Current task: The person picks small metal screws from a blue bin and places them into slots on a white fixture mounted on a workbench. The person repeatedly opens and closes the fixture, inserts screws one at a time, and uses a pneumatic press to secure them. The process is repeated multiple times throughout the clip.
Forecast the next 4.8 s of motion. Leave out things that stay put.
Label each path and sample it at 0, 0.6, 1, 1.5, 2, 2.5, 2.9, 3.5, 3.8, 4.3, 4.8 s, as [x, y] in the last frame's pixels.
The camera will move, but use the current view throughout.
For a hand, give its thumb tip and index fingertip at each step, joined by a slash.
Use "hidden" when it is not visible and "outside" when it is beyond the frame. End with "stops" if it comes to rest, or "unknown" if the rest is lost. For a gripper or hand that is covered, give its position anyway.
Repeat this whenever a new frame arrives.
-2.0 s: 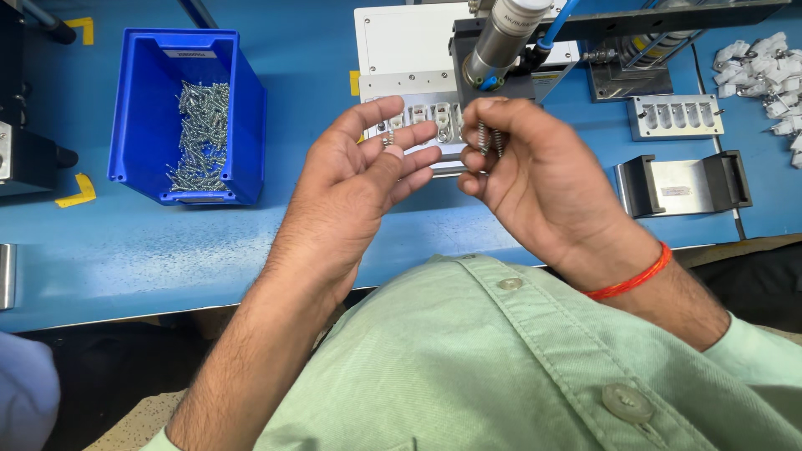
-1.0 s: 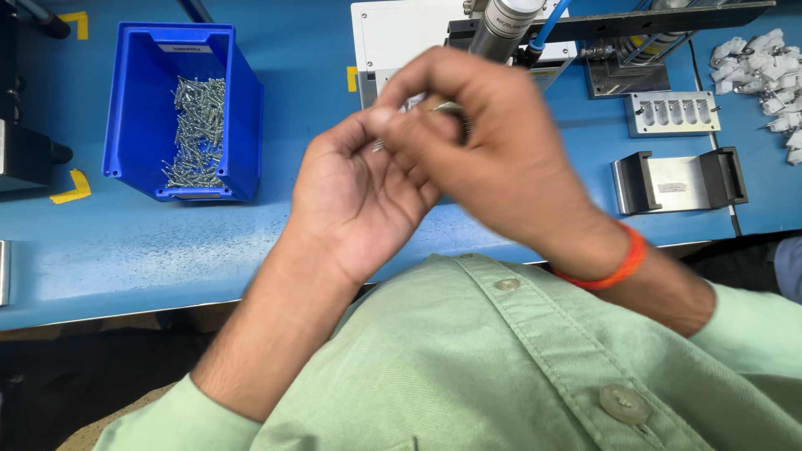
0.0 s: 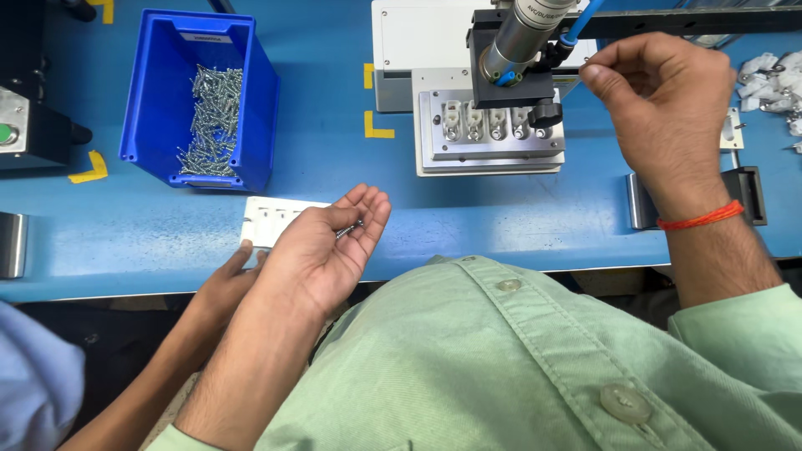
handful of small metal screws: [351, 227] [355, 242] [360, 247] [352, 248] [351, 235] [373, 214] [395, 193] [378, 212] [370, 221] [395, 171] [385, 198]
left hand: [354, 206]/[365, 192] [364, 213]/[373, 199] [370, 215]/[379, 198] [353, 222]/[362, 209] [356, 218]/[364, 207] [364, 205]/[381, 199] [396, 190]/[415, 202] [409, 179]/[431, 188] [378, 211]/[393, 194] [398, 177]/[409, 180] [408, 150]/[424, 163]
right hand: [590, 70]/[597, 64] [577, 89]/[574, 76] [552, 82]/[548, 80] [615, 179]/[603, 177] [627, 106]/[628, 104] [584, 102]/[596, 88] [499, 183]/[501, 167] [481, 138]/[480, 125] [492, 91]/[494, 87] [452, 122]/[452, 93] [453, 120]/[450, 111]

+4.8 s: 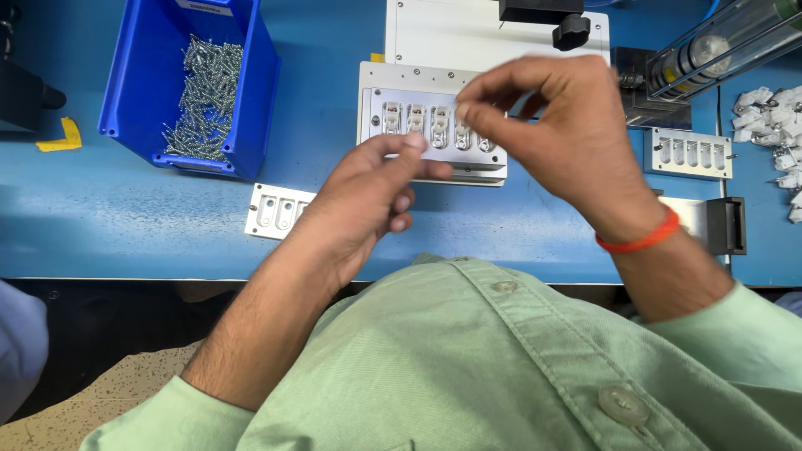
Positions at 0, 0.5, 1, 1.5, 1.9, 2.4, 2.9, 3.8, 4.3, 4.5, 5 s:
metal fixture block loaded with white parts: [439, 128] [439, 128] [439, 128] [439, 128] [439, 128] [439, 128] [439, 128] [334, 49] [237, 69] [229, 69] outside
flat five-slot metal plate: [296, 214] [296, 214] [296, 214] [296, 214] [296, 214] [296, 214] [296, 214] [296, 214] [296, 214] [296, 214] [407, 196]
handful of small metal screws: [385, 193] [373, 216] [400, 172] [398, 168] [397, 165] [395, 160] hidden hidden hidden hidden hidden
left hand: [415, 146]/[428, 161] [373, 197]/[383, 167] [391, 155]/[403, 112] [363, 175]/[363, 149] [367, 185]/[349, 118] [401, 166]/[377, 44] [354, 175]/[291, 105] [247, 365]/[247, 353] [257, 429]/[264, 418] [250, 423]/[255, 412] [259, 348]/[267, 342]
right hand: [464, 121]/[461, 112] [450, 115]/[449, 102] [412, 182]/[414, 161] [452, 99]/[450, 88] [428, 110]/[427, 100] [402, 168]/[401, 156] [417, 97]/[418, 90] [348, 127]/[341, 40] [214, 119]/[201, 35] [203, 153]/[212, 98] [436, 229]/[414, 200]

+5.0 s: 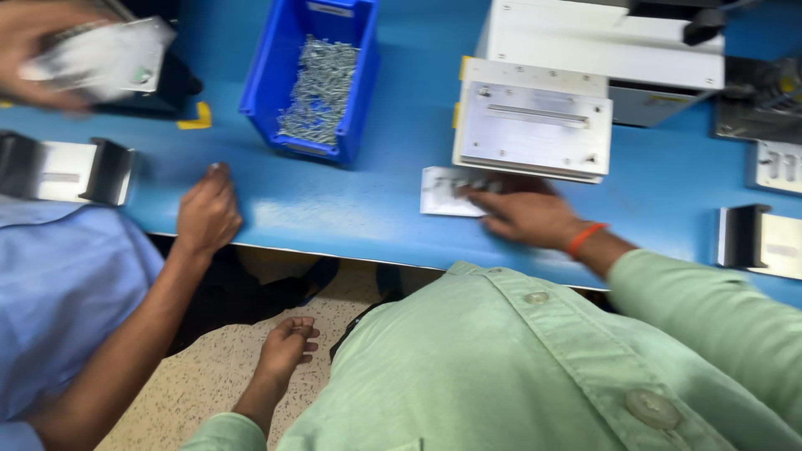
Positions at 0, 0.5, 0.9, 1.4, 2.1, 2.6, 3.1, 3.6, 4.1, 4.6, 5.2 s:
flat five-slot metal plate: [466, 193] [685, 161] [676, 159] stops
handful of small metal screws: hidden hidden hidden [287, 72] [293, 70] [290, 60] [291, 58] [373, 76] [454, 116] [501, 127] [556, 151]
left hand: [307, 327]/[314, 322] [359, 242]/[352, 254] [303, 74]/[294, 54] [297, 76]/[292, 66] [292, 54]/[297, 54] [283, 48]/[299, 36] [285, 40]/[289, 26] [382, 77]/[394, 61] [476, 132]/[485, 111] [475, 110]/[486, 104] [545, 138]/[553, 127]
right hand: [492, 228]/[472, 198] [680, 185]/[666, 152] [520, 267]/[561, 200] [517, 261]/[554, 196] [517, 263]/[554, 199] [516, 262]/[553, 198] [520, 262]/[556, 200] [521, 146]/[521, 145] [479, 113]/[483, 116] [573, 104]/[544, 105] [586, 141]/[581, 136]

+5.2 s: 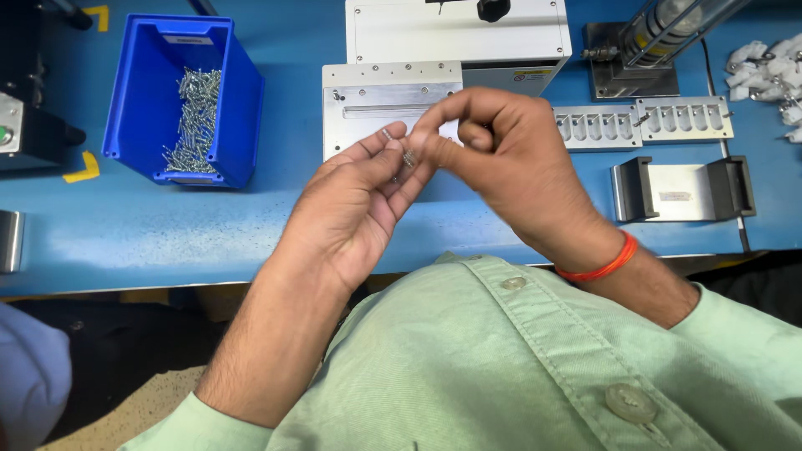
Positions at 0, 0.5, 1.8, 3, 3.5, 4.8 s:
metal fixture block loaded with white parts: hidden hidden [693, 208] [687, 167] [374, 121] [371, 129]
handful of small metal screws: [406, 155] [437, 150] [352, 174] [307, 249] [317, 245] [303, 265]
left hand: [396, 143]/[409, 129] [448, 154]/[452, 142] [330, 146]/[357, 121] [303, 230]/[320, 216] [316, 229]/[329, 215] [300, 244]/[311, 227]
right hand: [419, 143]/[419, 137] [480, 126]/[467, 140] [346, 185]/[340, 160] [675, 208]/[668, 130] [399, 160]/[387, 78] unknown

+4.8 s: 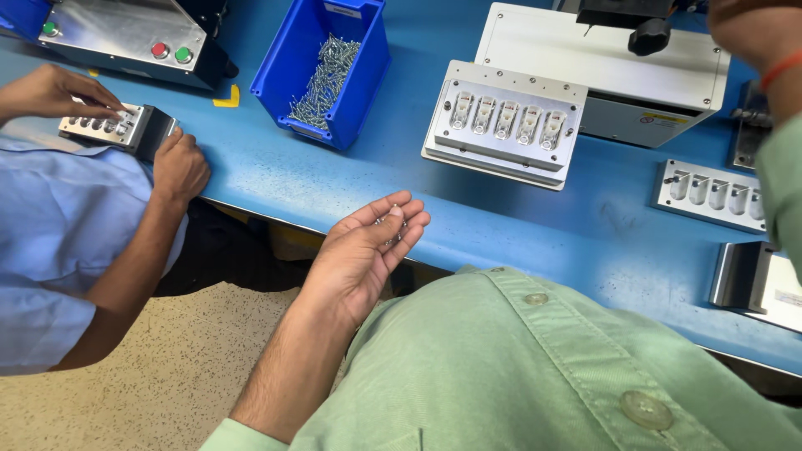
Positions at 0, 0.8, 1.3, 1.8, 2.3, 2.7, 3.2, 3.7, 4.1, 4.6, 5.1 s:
flat five-slot metal plate: [712, 197] [786, 214] [797, 211] stops
flat five-slot metal plate: hidden hidden hidden hidden hidden hidden [340, 178] [340, 178] [340, 178] [406, 190] [668, 197]
handful of small metal screws: [392, 229] [405, 188] [445, 183] [468, 190] [451, 189] [448, 196] [409, 193] [349, 205] [332, 210] [356, 207] [412, 191]
left hand: [397, 209]/[409, 197] [412, 179]/[426, 162] [464, 183]/[480, 167] [493, 194]/[512, 179] [476, 193]/[495, 183] [472, 197]/[486, 197] [431, 193]/[447, 191] [369, 202]/[386, 196] [351, 202]/[371, 197] [377, 199]/[394, 196] [439, 186]/[455, 185]

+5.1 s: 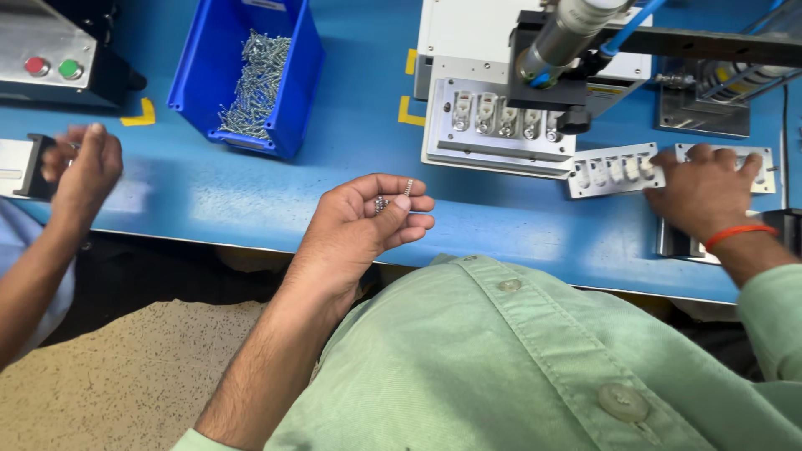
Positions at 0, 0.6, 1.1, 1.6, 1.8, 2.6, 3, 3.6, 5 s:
flat five-slot metal plate: [615, 170] [642, 165] stops
handful of small metal screws: [381, 204] [508, 169] [470, 155] [469, 173] [481, 169] [463, 194] [487, 157] [516, 127] [443, 138]
left hand: [408, 196]/[423, 191] [540, 172]/[556, 172] [503, 149]/[520, 139] [486, 150]/[498, 132] [492, 141]/[506, 124] [472, 181]/[488, 156] [503, 168]/[510, 136] [540, 135]/[550, 104] [437, 151]/[442, 112]
right hand: [638, 190]/[648, 161] [563, 177]/[563, 149] [615, 106]/[619, 94] [581, 115]/[590, 105] [589, 111]/[603, 93] [571, 109]/[569, 95] [604, 117]/[617, 96] [615, 109]/[622, 97] [473, 135]/[475, 124]

